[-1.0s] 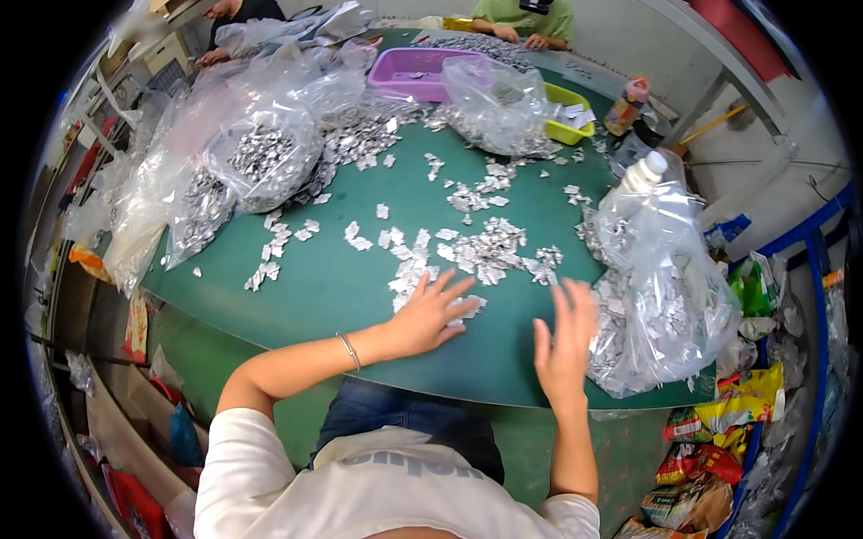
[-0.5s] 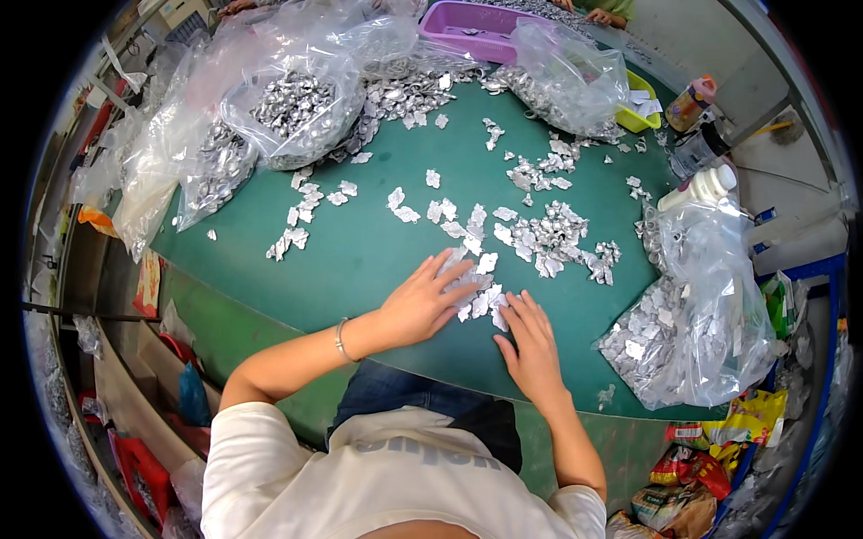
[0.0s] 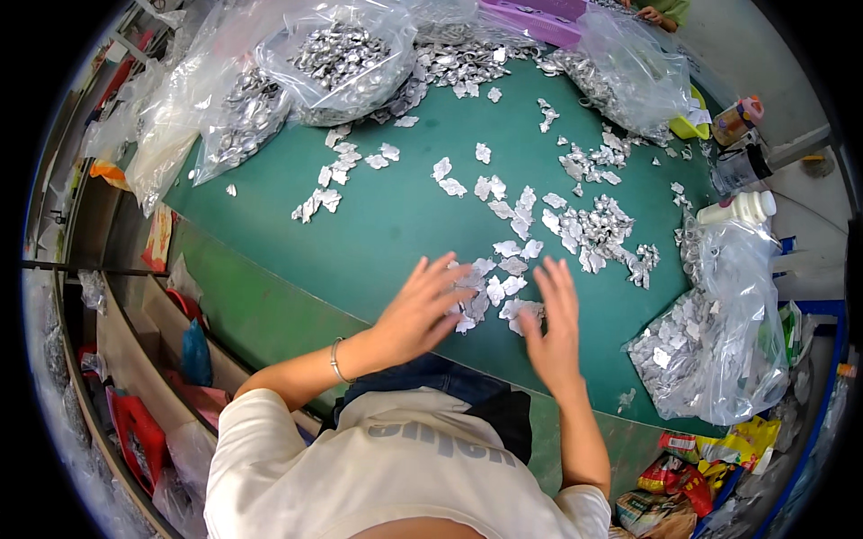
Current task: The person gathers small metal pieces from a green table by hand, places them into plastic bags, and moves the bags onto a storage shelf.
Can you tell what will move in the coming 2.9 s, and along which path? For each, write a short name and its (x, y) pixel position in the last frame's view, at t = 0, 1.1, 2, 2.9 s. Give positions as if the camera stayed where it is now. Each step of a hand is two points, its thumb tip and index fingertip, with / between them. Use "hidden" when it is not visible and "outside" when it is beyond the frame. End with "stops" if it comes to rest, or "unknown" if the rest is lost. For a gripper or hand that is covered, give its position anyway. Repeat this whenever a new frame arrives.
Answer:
bunch of flat silver metal pieces: (494, 290) (479, 282) (480, 302) (479, 302)
left hand: (444, 309)/(472, 289) (450, 338)/(462, 294) (425, 295)/(455, 266) (466, 336)/(507, 363)
right hand: (523, 311)/(535, 274) (527, 341)/(531, 317) (510, 316)/(506, 279) (474, 394)/(485, 352)

